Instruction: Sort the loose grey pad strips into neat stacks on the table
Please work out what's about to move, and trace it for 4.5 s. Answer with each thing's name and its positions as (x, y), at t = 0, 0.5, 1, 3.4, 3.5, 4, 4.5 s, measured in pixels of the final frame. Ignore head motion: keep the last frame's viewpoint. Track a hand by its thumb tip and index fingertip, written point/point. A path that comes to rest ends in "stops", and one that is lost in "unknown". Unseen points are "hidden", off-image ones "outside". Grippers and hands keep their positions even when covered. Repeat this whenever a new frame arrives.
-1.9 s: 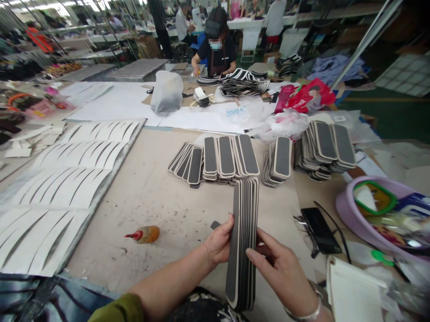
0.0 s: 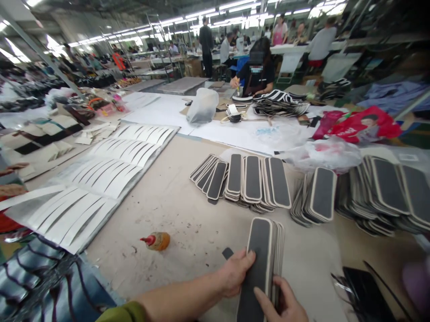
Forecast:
bunch of grey pad strips: (261, 270) (263, 270) (265, 269) (248, 256) stops
small bunch of grey pad strips: (216, 180) (219, 174) (211, 190) (200, 194) (205, 218) (230, 259) (236, 270)
left hand: (253, 250)/(263, 255) (219, 192)/(213, 188) (209, 199)/(209, 199) (204, 203)/(204, 200) (207, 228)/(210, 221) (221, 255)/(234, 265) (228, 270)/(240, 273)

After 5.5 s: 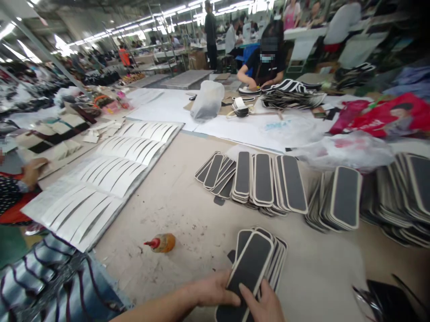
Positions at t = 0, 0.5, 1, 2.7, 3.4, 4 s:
bunch of grey pad strips: (259, 255) (259, 255) (259, 255) (263, 279) (266, 283) (315, 300)
small bunch of grey pad strips: (247, 274) (266, 287) (284, 301) hidden hidden hidden
grey pad strip: (214, 171) (213, 167) (212, 184) hidden hidden hidden
left hand: (239, 311)/(247, 293) (214, 176)/(211, 173) (210, 200)/(207, 202) (245, 261)/(243, 252) (247, 255)/(246, 258) (285, 290)/(282, 277)

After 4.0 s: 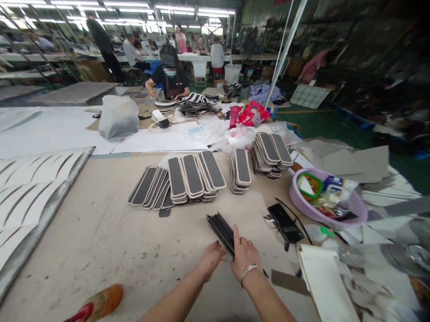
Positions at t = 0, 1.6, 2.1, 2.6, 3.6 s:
bunch of grey pad strips: (227, 238) (274, 222) (263, 179) (257, 157) (255, 154)
left hand: (228, 249)/(227, 242) (254, 238)/(245, 221) unknown
right hand: (240, 258)/(235, 229) (242, 243)/(250, 223) unknown

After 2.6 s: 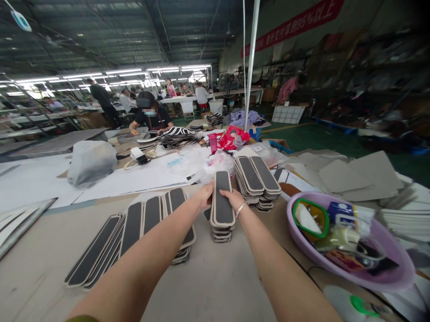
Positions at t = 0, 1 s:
left hand: (215, 179)/(221, 189) (210, 212)/(211, 209)

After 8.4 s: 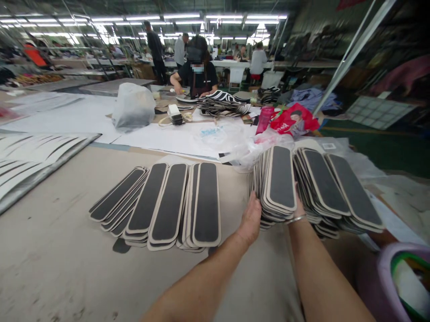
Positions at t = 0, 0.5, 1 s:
left hand: (256, 199)/(254, 192) (247, 262)/(243, 232) outside

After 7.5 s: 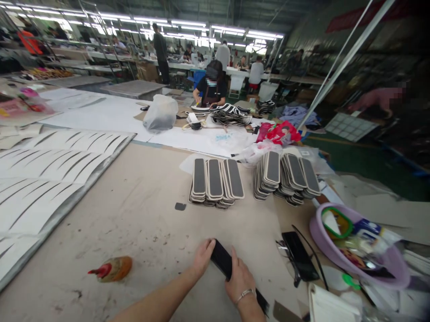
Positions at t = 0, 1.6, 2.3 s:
bunch of grey pad strips: (234, 273) (227, 244) (227, 279)
left hand: (217, 240)/(217, 238) (217, 257)/(217, 237) (210, 242)/(237, 255)
right hand: (235, 278)/(234, 246) (217, 257)/(221, 248) (235, 282)/(230, 257)

